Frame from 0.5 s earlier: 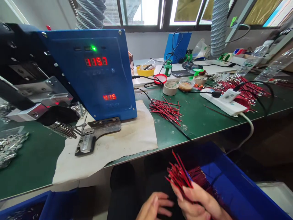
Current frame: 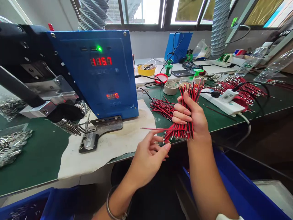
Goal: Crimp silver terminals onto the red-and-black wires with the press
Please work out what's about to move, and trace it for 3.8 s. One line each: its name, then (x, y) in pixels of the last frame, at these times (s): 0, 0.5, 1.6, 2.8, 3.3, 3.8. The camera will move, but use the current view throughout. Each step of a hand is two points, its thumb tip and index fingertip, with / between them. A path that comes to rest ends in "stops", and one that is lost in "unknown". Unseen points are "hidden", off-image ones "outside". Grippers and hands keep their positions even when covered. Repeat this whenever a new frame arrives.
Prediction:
bundle of red-and-black wires: (187, 114) (178, 108) (182, 107) (173, 107) (168, 108) (172, 106)
left hand: (172, 141)/(164, 131) (160, 117)/(162, 120) (167, 113)/(165, 120) (190, 101)/(181, 99) (178, 104)/(173, 98) (181, 103)/(178, 105)
right hand: (181, 88)/(181, 100) (172, 91)/(172, 100) (168, 102)/(167, 105) (160, 105)/(163, 102) (158, 112)/(158, 110) (154, 114)/(158, 112)

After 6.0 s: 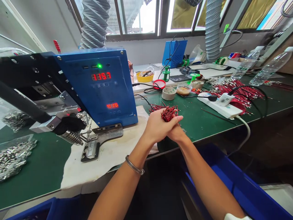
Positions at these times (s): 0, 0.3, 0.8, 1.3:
left hand: (184, 116)/(178, 121) (183, 112)/(177, 116) (172, 105)/(175, 114) (189, 114)/(176, 115)

